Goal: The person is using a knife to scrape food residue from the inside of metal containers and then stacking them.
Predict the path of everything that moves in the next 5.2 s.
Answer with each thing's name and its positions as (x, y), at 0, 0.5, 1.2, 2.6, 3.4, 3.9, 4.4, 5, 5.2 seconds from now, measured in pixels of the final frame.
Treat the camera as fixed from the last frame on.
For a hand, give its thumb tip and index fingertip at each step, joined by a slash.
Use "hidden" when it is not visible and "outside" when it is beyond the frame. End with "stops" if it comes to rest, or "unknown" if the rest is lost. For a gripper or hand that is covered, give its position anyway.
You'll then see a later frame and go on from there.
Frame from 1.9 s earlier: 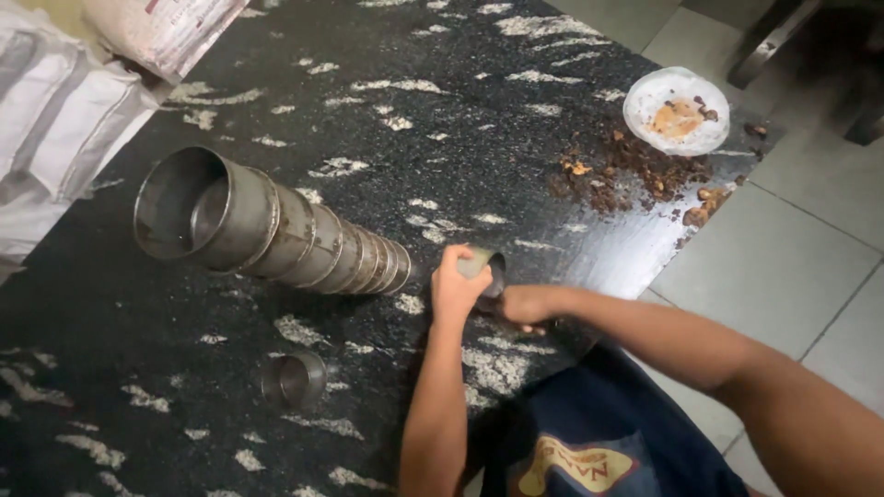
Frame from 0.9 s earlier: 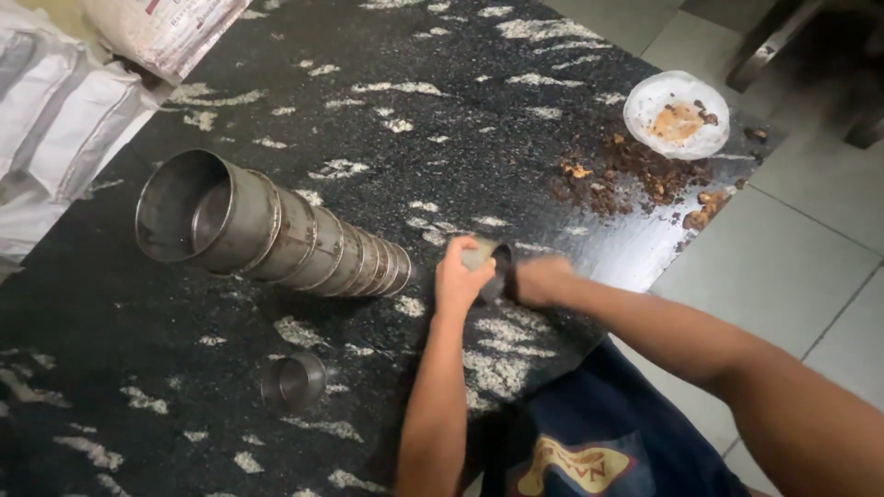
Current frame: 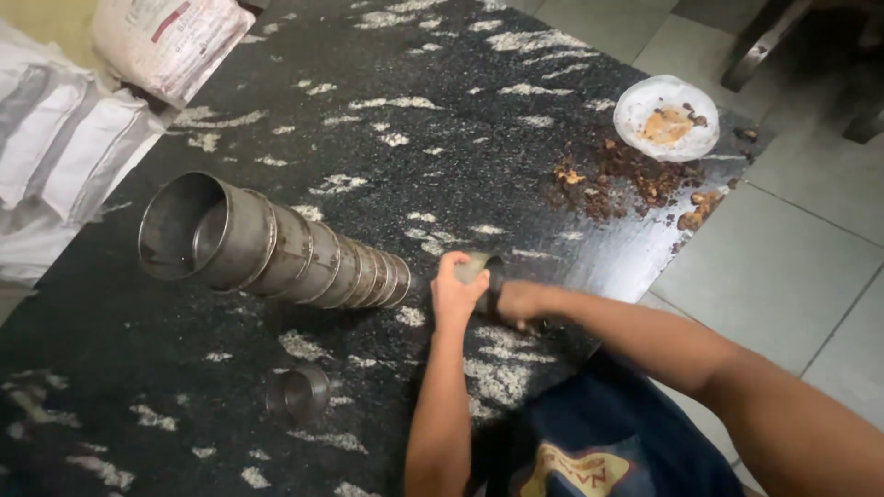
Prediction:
left hand: (486, 274)/(464, 258) (487, 276)/(466, 259) (487, 291)/(461, 265) (490, 278)/(473, 254) (486, 276)/(468, 263) (491, 272)/(473, 257) (490, 276)/(473, 260) (476, 291)/(457, 266) (477, 278)/(464, 262)
right hand: (504, 309)/(510, 318) (504, 292)/(509, 307) (515, 307)/(514, 313) (524, 327)/(529, 318) (506, 315)/(518, 325) (502, 281)/(514, 300) (495, 304)/(511, 298) (503, 301)/(517, 299) (496, 326)/(509, 337)

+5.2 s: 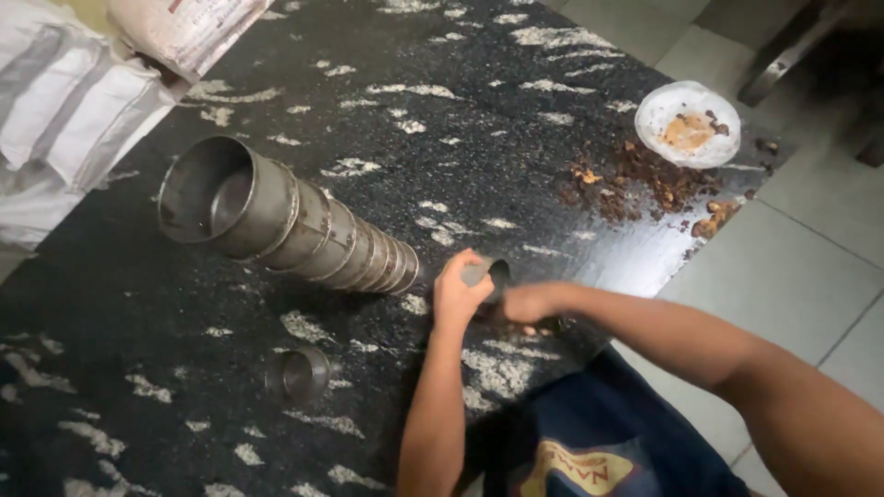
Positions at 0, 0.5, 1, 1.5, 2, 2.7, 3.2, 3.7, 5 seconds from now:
small round metal tin: (488, 280) (487, 272) (488, 277) (484, 281) (482, 286) (477, 288) (477, 294) (478, 282) (459, 260)
left hand: (485, 271)/(473, 255) (491, 276)/(477, 257) (491, 283)/(475, 263) (489, 281)/(468, 262) (487, 289)/(465, 267) (481, 288)/(463, 271) (486, 293)/(465, 271) (485, 280)/(465, 264) (471, 270)/(442, 252)
right hand: (501, 320)/(513, 332) (497, 301)/(506, 316) (515, 304)/(528, 309) (509, 321)/(520, 328) (507, 300)/(522, 292) (504, 313)/(520, 315) (514, 307)/(525, 306) (495, 316)/(510, 330) (523, 324)/(508, 297)

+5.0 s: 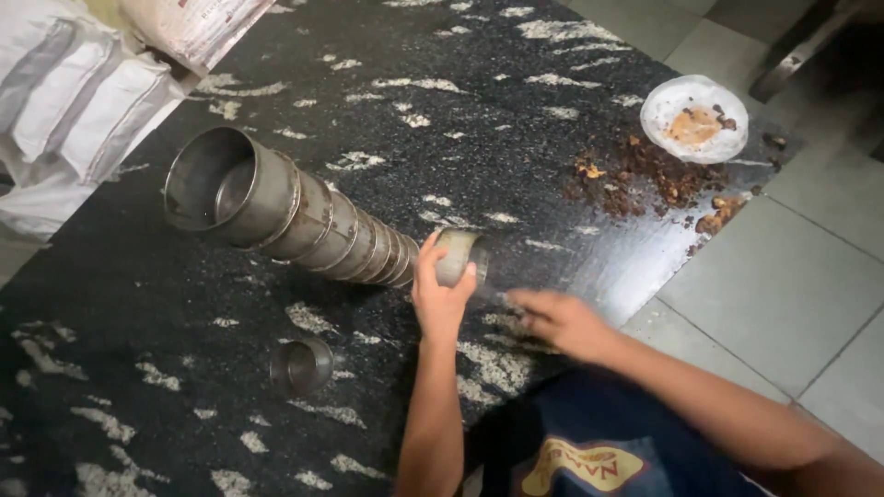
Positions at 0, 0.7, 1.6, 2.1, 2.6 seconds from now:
small round metal tin: (460, 258) (466, 284) (506, 304) (514, 299) (523, 322)
knife with dark handle: (512, 302) (561, 280) (547, 328) (562, 320) (544, 343)
left hand: (472, 268)/(444, 250) (482, 315)/(480, 281) (501, 309)/(483, 275) (517, 313)/(493, 281) (509, 309)/(494, 283)
right hand: (525, 322)/(509, 295) (554, 293)/(563, 312) (544, 336)/(515, 290) (549, 324)/(527, 284) (551, 361)/(517, 313)

